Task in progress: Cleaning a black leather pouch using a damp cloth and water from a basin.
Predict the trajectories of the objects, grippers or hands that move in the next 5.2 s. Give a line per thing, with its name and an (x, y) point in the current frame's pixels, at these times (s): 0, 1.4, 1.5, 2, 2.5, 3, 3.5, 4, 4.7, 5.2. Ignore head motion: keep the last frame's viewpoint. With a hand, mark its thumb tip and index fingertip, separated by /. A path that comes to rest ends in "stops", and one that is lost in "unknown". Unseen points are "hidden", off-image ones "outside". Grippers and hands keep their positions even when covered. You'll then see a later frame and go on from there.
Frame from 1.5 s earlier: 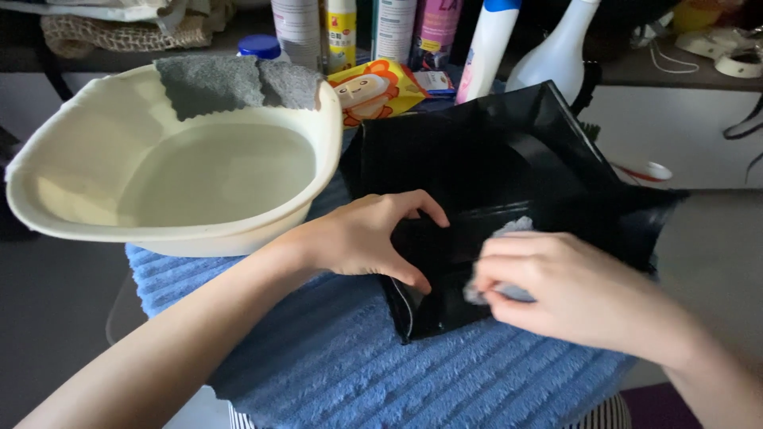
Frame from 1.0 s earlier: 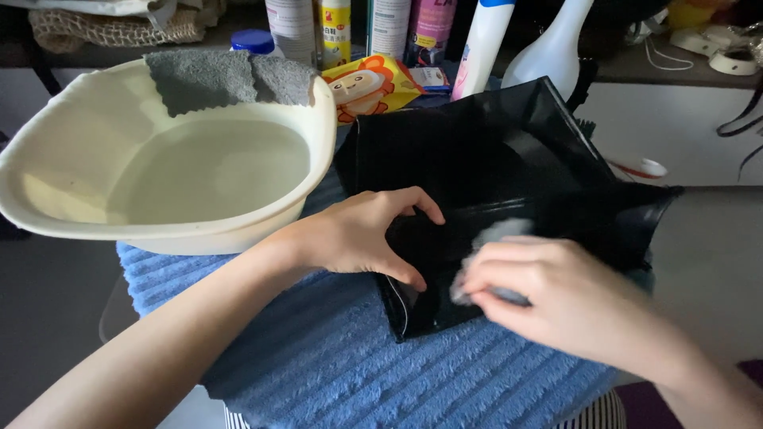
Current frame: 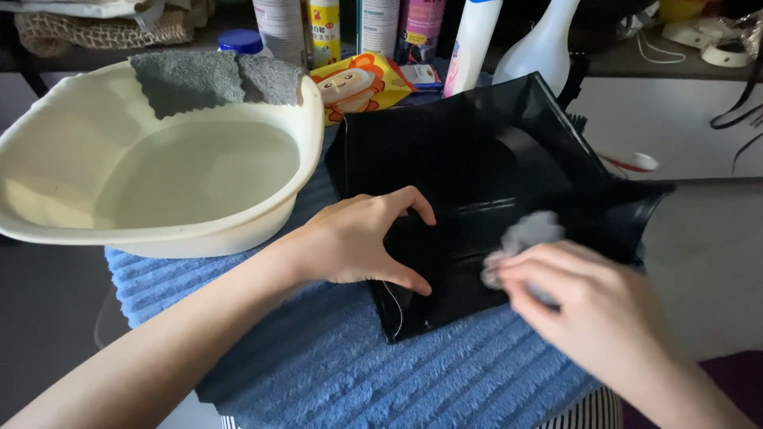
small crumpled grey cloth: (522, 250) (551, 253) (566, 248) (545, 260) (589, 259) (406, 231) (402, 229) (408, 235) (415, 236) (550, 208)
right hand: (509, 286)/(499, 280) (559, 271)/(542, 256) (569, 262)/(561, 252) (556, 287)/(535, 257) (583, 254)/(574, 243) (424, 269)/(403, 255) (438, 271)/(411, 255) (446, 276)/(425, 256) (459, 275)/(427, 252) (551, 230)/(542, 207)

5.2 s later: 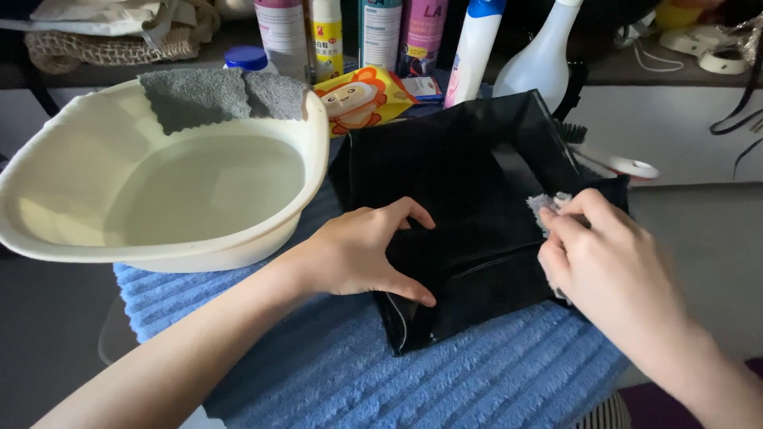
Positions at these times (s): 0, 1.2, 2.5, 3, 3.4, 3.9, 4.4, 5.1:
small crumpled grey cloth: (552, 217) (553, 211) (557, 203) (454, 234) (506, 220) (410, 235) (500, 216) (622, 218)
left hand: (429, 306)/(429, 229) (430, 304)/(428, 231) (431, 303)/(430, 230) (430, 304)/(428, 232) (431, 304)/(429, 233) (428, 305)/(425, 232) (430, 304)/(426, 229) (433, 284)/(427, 233)
right hand: (553, 238)/(544, 216) (557, 237)/(540, 213) (572, 221)/(557, 217) (449, 276)/(421, 269) (523, 243)/(503, 242) (422, 271)/(393, 263) (524, 251)/(495, 239) (649, 209)/(627, 226)

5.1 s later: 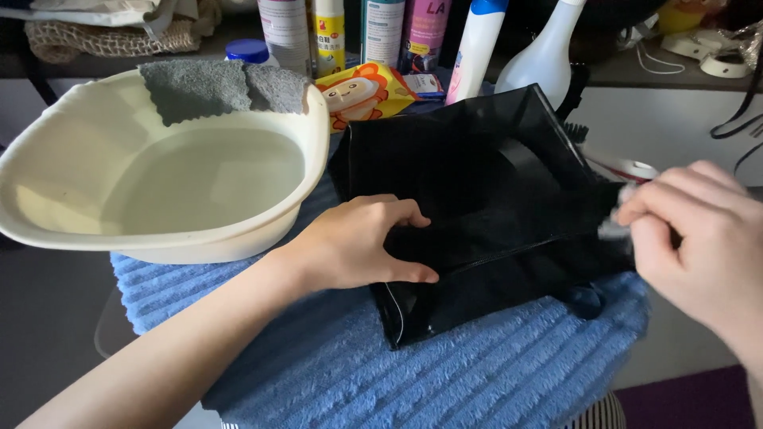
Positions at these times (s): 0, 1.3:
small crumpled grey cloth: (620, 217) (584, 213)
left hand: (431, 280)/(425, 229) (418, 212)/(401, 220)
right hand: (647, 208)/(625, 225) (574, 177)/(599, 194)

